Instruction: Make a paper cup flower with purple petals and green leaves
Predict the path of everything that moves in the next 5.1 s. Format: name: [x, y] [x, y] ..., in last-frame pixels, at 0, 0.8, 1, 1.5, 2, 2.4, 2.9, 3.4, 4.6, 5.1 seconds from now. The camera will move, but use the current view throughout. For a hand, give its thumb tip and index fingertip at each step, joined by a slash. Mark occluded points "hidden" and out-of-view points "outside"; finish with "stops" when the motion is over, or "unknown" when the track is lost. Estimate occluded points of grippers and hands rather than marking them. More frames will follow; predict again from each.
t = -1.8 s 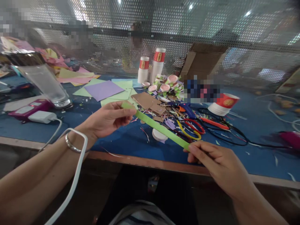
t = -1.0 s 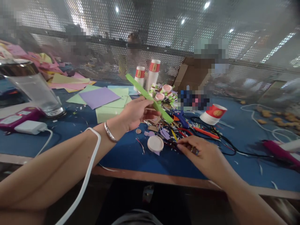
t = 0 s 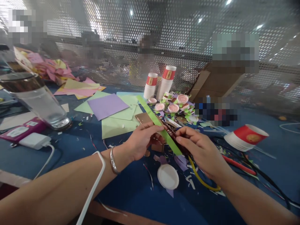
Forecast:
green paper strip: [159, 125] [147, 116] [146, 116] [143, 114] [143, 113] [144, 114] [150, 118] stops
small dark red scissors: [177, 137] [186, 143] [185, 143] [185, 144] [185, 144] [185, 144] [186, 145] stops
left hand: [163, 127]/[166, 129] [151, 116]/[154, 118] [147, 115]/[151, 118] [147, 118]/[150, 117] [147, 117]/[150, 118] [148, 118]/[150, 118] [154, 123]/[155, 123] [154, 124]/[154, 124] [171, 135]/[164, 125] [173, 136]/[163, 128]
right hand: [173, 136]/[176, 140] [184, 133]/[184, 147] [183, 134]/[182, 149] [185, 135]/[180, 149] [185, 135]/[180, 149] [186, 136]/[179, 149] [185, 135]/[179, 150] [185, 137]/[180, 151] [183, 137]/[181, 151] [183, 137]/[180, 150]

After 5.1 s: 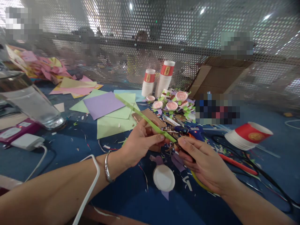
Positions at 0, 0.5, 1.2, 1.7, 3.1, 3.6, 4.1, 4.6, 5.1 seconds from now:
green paper strip: [146, 119] [146, 121] [147, 123] [149, 123] [160, 134] [154, 128] [142, 122] [146, 124] [150, 129]
left hand: [168, 136]/[158, 127] [169, 136]/[156, 123] [171, 141]/[160, 128] [174, 142]/[163, 131] [179, 164]/[173, 148] [173, 143]/[168, 141] [165, 133]/[160, 131] [167, 137]/[161, 131] [178, 150]/[167, 140]
right hand: [178, 138]/[176, 151] [178, 138]/[178, 152] [178, 139]/[182, 154] [177, 138]/[183, 154] [214, 105]/[216, 101] [211, 109]/[216, 108] [190, 147]/[186, 151] [184, 146]/[183, 158] [183, 148]/[185, 159]

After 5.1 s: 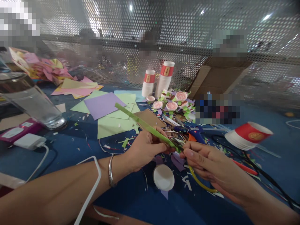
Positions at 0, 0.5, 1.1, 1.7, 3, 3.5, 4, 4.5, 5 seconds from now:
green paper strip: [150, 129] [150, 131] [154, 135] [156, 136] [164, 137] [164, 138] [165, 140] [167, 141] [167, 142]
left hand: [177, 149]/[166, 140] [180, 154]/[175, 150] [185, 160]/[178, 146] [185, 156]/[179, 149] [173, 143]/[172, 142] [175, 145]/[172, 144] [180, 148]/[173, 146] [181, 149]/[173, 147] [182, 150]/[173, 147]
right hand: [182, 147]/[184, 159] [182, 149]/[187, 161] [180, 149]/[183, 159] [180, 149]/[185, 159] [184, 148]/[191, 159] [185, 148]/[190, 159] [183, 148]/[189, 160] [183, 149]/[188, 160] [182, 149]/[186, 160]

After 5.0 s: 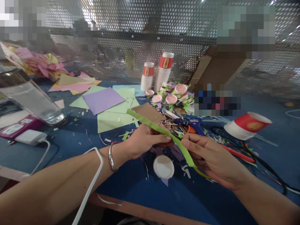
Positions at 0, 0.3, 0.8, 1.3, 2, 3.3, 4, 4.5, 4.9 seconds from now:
small dark red scissors: [181, 140] [180, 140] [180, 142] [180, 143] [188, 141] [191, 145] [189, 146] [186, 141] [185, 138]
left hand: [182, 140]/[173, 138] [181, 143]/[173, 139] [181, 145]/[176, 142] [180, 151]/[176, 147] [178, 142]/[174, 138] [161, 124]/[162, 125] [163, 126]/[164, 129] [157, 121]/[159, 122] [159, 121]/[159, 121]
right hand: [181, 139]/[186, 150] [180, 140]/[185, 151] [179, 144]/[186, 152] [179, 145]/[182, 153] [175, 148]/[180, 140] [176, 145]/[175, 133] [176, 149]/[174, 138] [181, 146]/[174, 142] [183, 143]/[181, 150]

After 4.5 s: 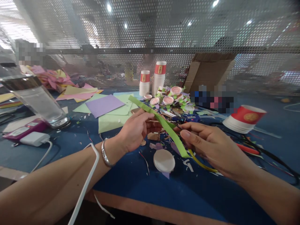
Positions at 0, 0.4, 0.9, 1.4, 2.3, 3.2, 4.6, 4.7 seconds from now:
green paper strip: [163, 122] [164, 122] [175, 130] [180, 133] [179, 132] [178, 133] [180, 140] [182, 141]
left hand: [154, 115]/[156, 115] [155, 115]/[156, 115] [167, 123]/[171, 124] [170, 123]/[175, 124] [170, 124]/[177, 128] [172, 127]/[175, 130] [174, 133]/[173, 128] [174, 133]/[173, 128]
right hand: [176, 132]/[172, 134] [178, 129]/[179, 141] [179, 130]/[177, 139] [181, 126]/[177, 137] [182, 128]/[177, 135] [180, 130]/[175, 134] [176, 135]/[183, 143] [177, 134]/[183, 144]

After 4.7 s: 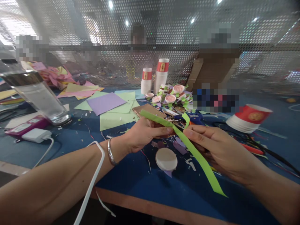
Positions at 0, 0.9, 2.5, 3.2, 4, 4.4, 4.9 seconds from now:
green paper strip: [185, 140] [186, 141] [192, 147] [191, 150] [190, 155] [182, 145] [180, 139]
left hand: [177, 131]/[176, 127] [176, 129]/[175, 128] [176, 130]/[171, 128] [176, 134]/[174, 131] [178, 136]/[177, 132] [175, 131]/[175, 126] [172, 126]/[171, 125]
right hand: [180, 132]/[186, 142] [181, 131]/[190, 144] [186, 130]/[184, 142] [181, 133]/[183, 143] [180, 133]/[185, 145] [182, 130]/[187, 144] [185, 127]/[190, 141]

